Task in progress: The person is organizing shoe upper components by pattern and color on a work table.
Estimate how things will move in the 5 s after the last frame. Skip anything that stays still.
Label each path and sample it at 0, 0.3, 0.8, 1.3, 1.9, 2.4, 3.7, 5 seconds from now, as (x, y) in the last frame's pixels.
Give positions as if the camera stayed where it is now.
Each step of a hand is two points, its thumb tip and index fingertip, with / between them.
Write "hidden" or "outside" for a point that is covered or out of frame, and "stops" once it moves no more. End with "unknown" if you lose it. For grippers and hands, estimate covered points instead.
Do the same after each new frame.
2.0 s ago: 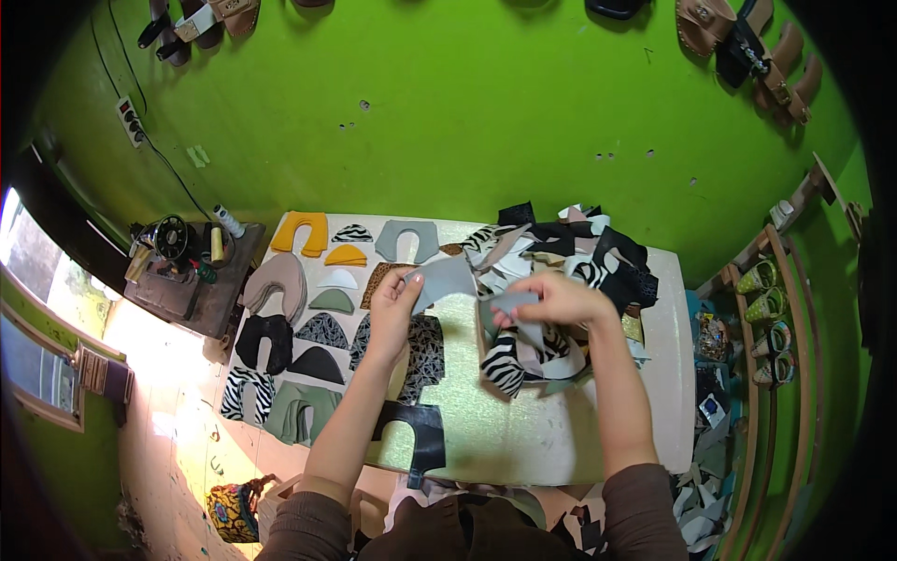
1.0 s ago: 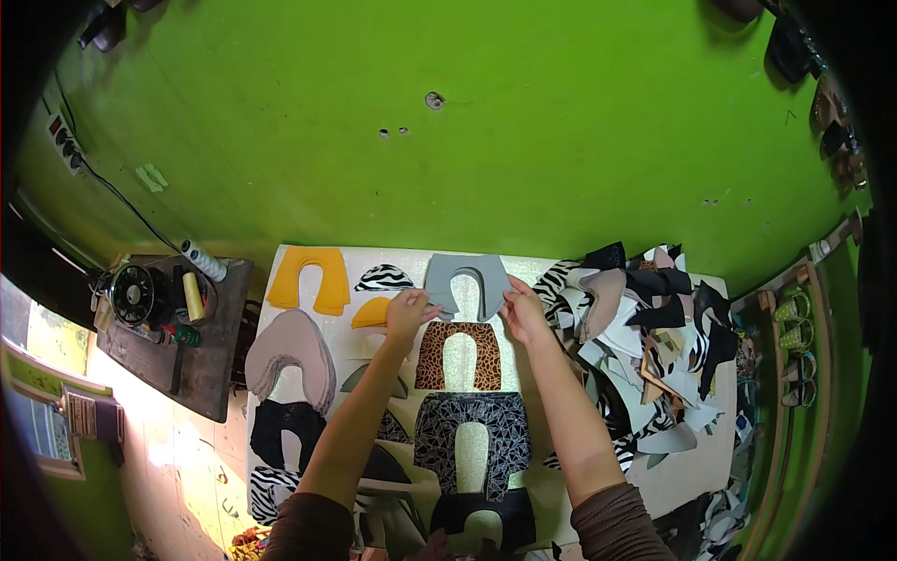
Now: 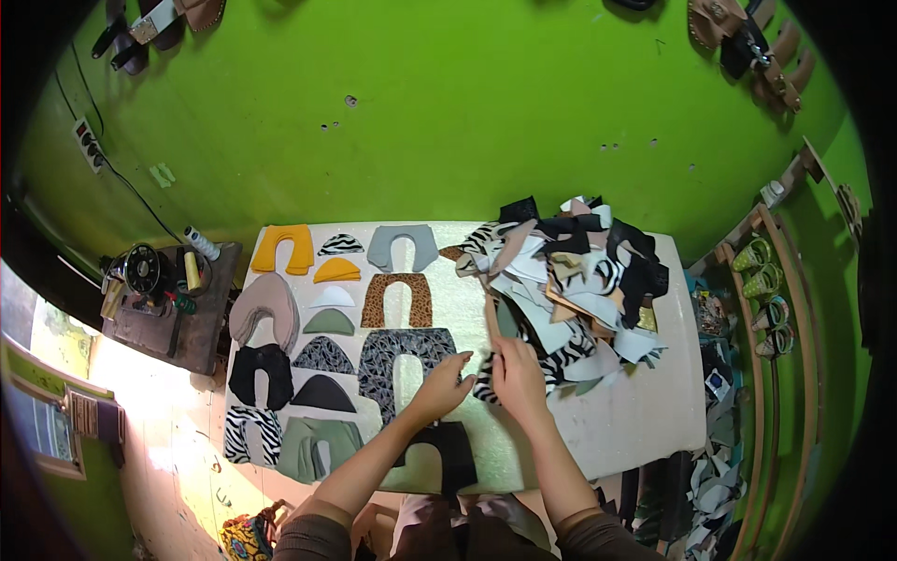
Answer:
zebra-print shoe upper: (488, 379) (503, 377) (496, 392) (462, 369) (456, 380) (531, 386) (506, 410) (252, 423)
zebra-print shoe upper: (563, 356) (563, 356) (563, 356) (559, 355) (549, 365) (543, 379) (507, 407) (257, 419)
left hand: (472, 378)/(470, 351) (490, 387)/(487, 373) (481, 418)/(488, 404) (437, 387)/(451, 382) (450, 379)/(461, 373) (535, 387)/(525, 362) (486, 415)/(488, 410) (245, 421)/(243, 416)
right hand: (497, 363)/(495, 343) (514, 389)/(515, 359) (529, 400)/(532, 394) (540, 366)/(534, 355) (551, 363)/(548, 358) (559, 373)/(561, 373) (515, 411)/(515, 413) (282, 430)/(289, 412)

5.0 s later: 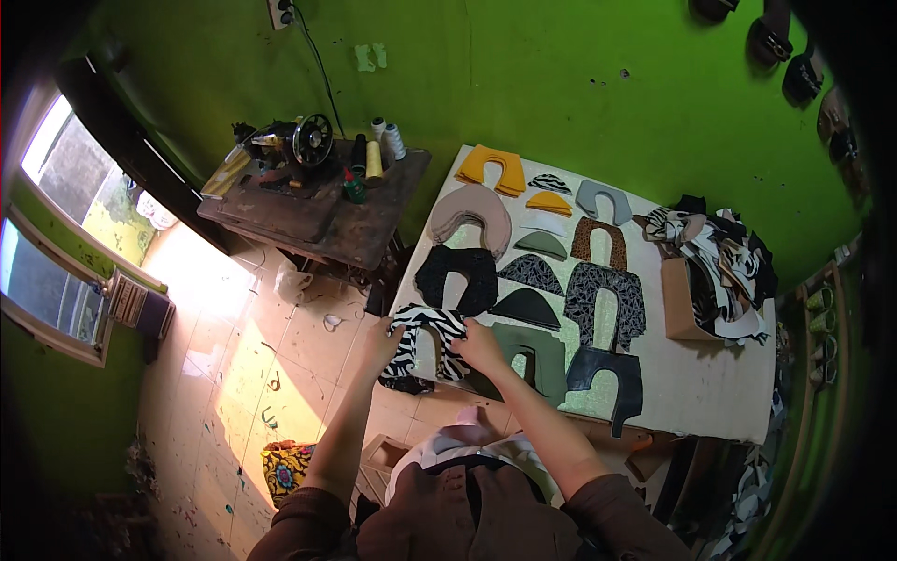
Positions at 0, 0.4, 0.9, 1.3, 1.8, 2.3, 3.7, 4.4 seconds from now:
zebra-print shoe upper: (426, 325) (426, 324) (425, 322) (425, 321) (429, 319) (436, 317) (504, 337) (504, 337)
left hand: (404, 326)/(396, 322) (409, 331)/(387, 311) (443, 361)/(440, 347) (427, 346)/(421, 326) (426, 326)/(422, 303) (424, 347)/(424, 319) (658, 378)/(661, 357) (696, 333)/(691, 322)
right hand: (453, 341)/(462, 324) (459, 344)/(466, 318) (470, 354)/(468, 344) (453, 338)/(455, 319) (449, 326)/(449, 312) (432, 358)/(450, 323) (659, 377)/(663, 362) (717, 292)/(718, 285)

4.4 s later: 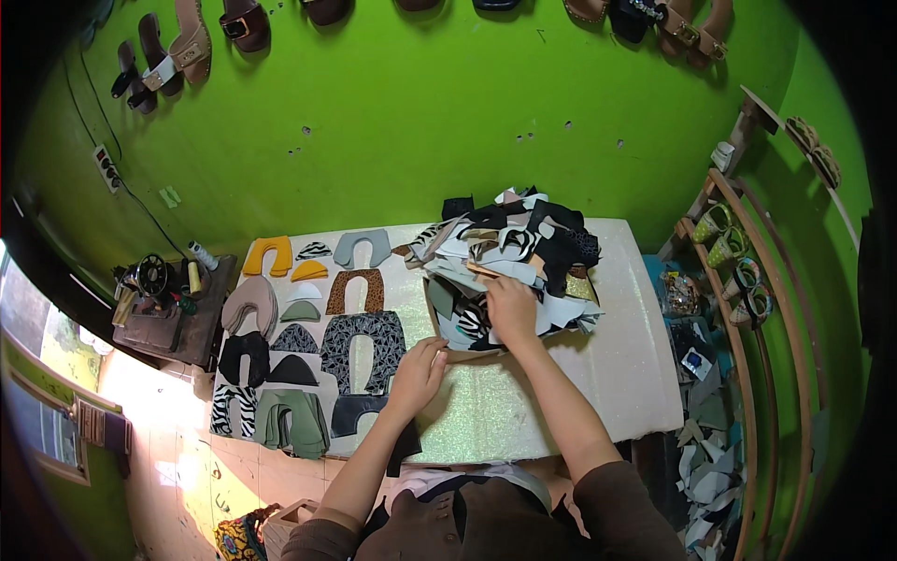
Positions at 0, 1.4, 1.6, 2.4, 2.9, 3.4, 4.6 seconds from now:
bunch of mixed shoe upper pieces: (505, 261) (490, 252) (495, 242) (488, 234) (483, 253) (501, 247) (501, 247)
black leather shoe upper: hidden hidden hidden (520, 183) (526, 164) (481, 250) (372, 295)
black leather shoe upper: hidden hidden hidden hidden (537, 303) hidden (479, 360)
left hand: (443, 355)/(443, 343) (459, 256)/(452, 247) (470, 240)/(474, 231) (474, 239)/(450, 203) (459, 258)/(456, 247) (384, 256)/(433, 253) (337, 335)/(347, 324)
right hand: (489, 294)/(489, 285) (519, 244)/(520, 235) (517, 252)/(522, 218) (531, 164)/(534, 157) (562, 165)/(560, 152) (506, 240)/(502, 236) (492, 338)/(498, 332)

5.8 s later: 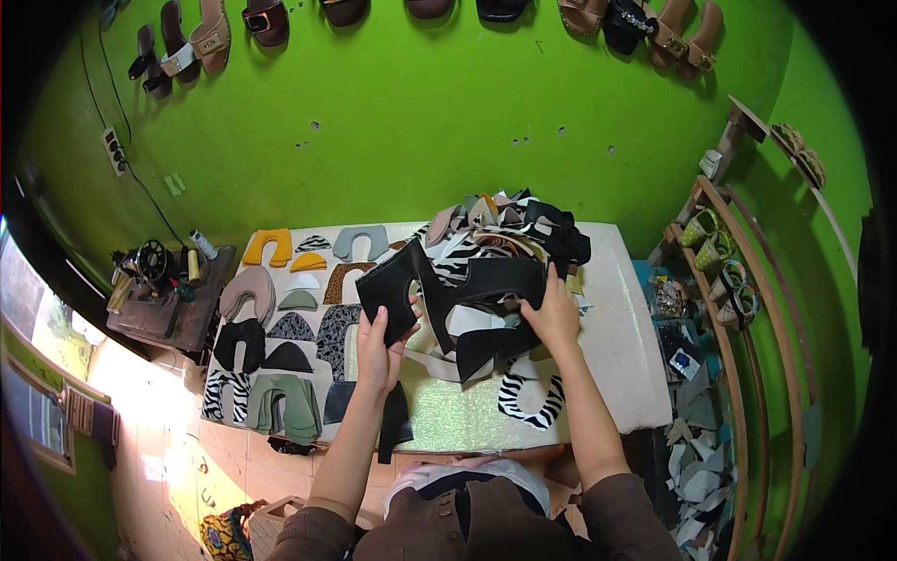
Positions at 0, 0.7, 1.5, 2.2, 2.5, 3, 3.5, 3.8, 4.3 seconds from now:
black leather shoe upper: (399, 278) (462, 289) (447, 300) (352, 359) (364, 390) (381, 408) (371, 398) stops
black leather shoe upper: (491, 283) (486, 280) (454, 299) (356, 363) (367, 393) (384, 411) (374, 401) stops
left hand: (381, 307)/(388, 291) (422, 291)/(443, 284) (437, 329)/(439, 309) (328, 383)/(334, 373) (334, 409)/(347, 407) (350, 431)/(340, 409) (347, 423)/(340, 399) (369, 429)/(363, 404) (376, 425)/(353, 385)
right hand: (524, 302)/(552, 262) (524, 280)/(512, 232) (481, 308)/(460, 262) (390, 366)/(380, 355) (394, 390)/(389, 390) (416, 418)/(416, 415) (409, 410)/(419, 399) (408, 407)/(421, 392) (389, 416)/(397, 381)

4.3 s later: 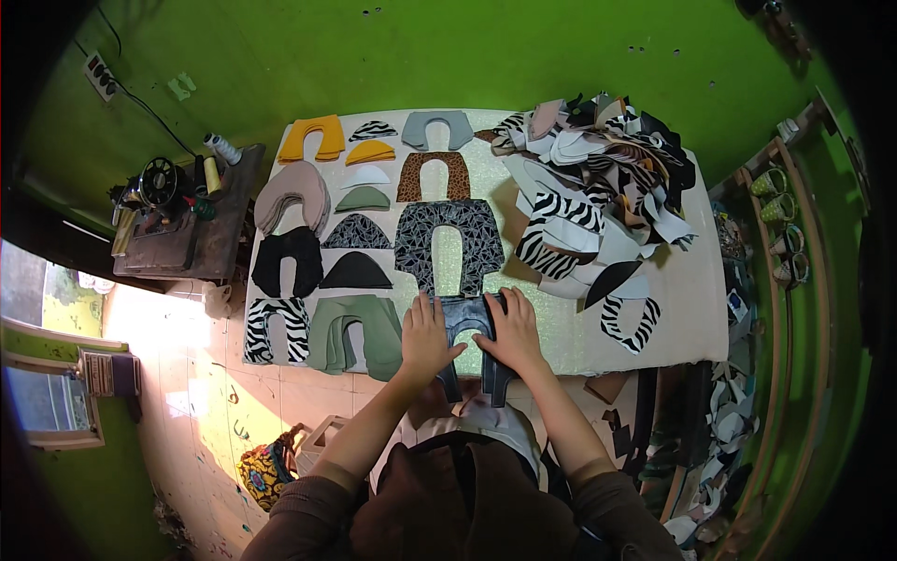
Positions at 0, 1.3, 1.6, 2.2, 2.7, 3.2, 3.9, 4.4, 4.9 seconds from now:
zebra-print shoe upper: (555, 224) (555, 224) (555, 224) (555, 224) (545, 221) (573, 246) (582, 299) (590, 321) (594, 301)
zebra-print shoe upper: (629, 324) (629, 324) (629, 324) (629, 324) (629, 324) (629, 324) (633, 317) (614, 322) (610, 330)
left hand: (461, 344)/(436, 299) (456, 329)/(445, 301) (458, 328)/(445, 294) (463, 337)/(453, 304) (512, 253)/(499, 239) (582, 245)/(577, 233) (581, 305)/(583, 307) (597, 331)/(595, 313) (604, 314)/(597, 294)
right hand: (480, 334)/(492, 294) (481, 328)/(483, 300) (480, 325)/(486, 296) (481, 326)/(487, 296) (555, 257)/(551, 231) (611, 249)/(611, 234) (604, 316)/(619, 276) (594, 342)/(592, 317) (628, 316)/(623, 298)

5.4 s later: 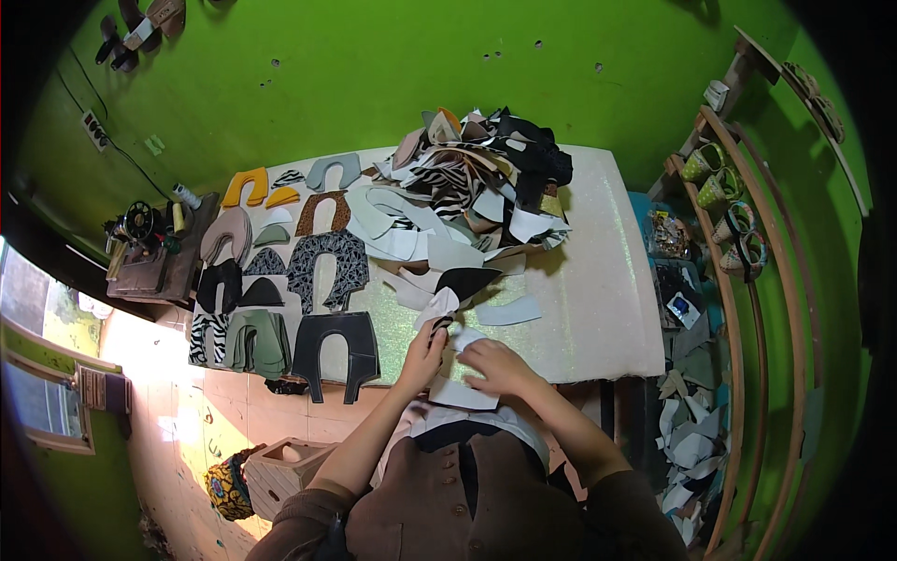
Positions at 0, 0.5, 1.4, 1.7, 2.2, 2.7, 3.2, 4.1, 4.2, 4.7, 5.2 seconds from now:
zebra-print shoe upper: (439, 311) (441, 320) (459, 335) (444, 341) (390, 341) (298, 339) (273, 345) (255, 332) (242, 330) stops
zebra-print shoe upper: (464, 370) (466, 375) (465, 343) (441, 345) (374, 343) (267, 338) (245, 342) (227, 327) (216, 324) stops
left hand: (443, 331)/(445, 320) (448, 346)/(449, 335) (458, 357)/(462, 340) (444, 357)/(443, 341) (387, 359)/(381, 334) (286, 354)/(247, 314) (257, 351)/(241, 329) (218, 330)/(226, 320) (210, 328)/(217, 320) (210, 334)/(212, 324) (222, 343)/(209, 313)
right hand: (470, 378)/(461, 355) (501, 401)/(464, 366) (477, 356)/(484, 339) (458, 352)/(451, 312) (397, 338)/(383, 314) (294, 338)/(281, 316) (260, 350)/(256, 328) (246, 330)/(248, 327) (237, 333)/(238, 332) (238, 337)/(246, 326) (235, 345)/(240, 322)

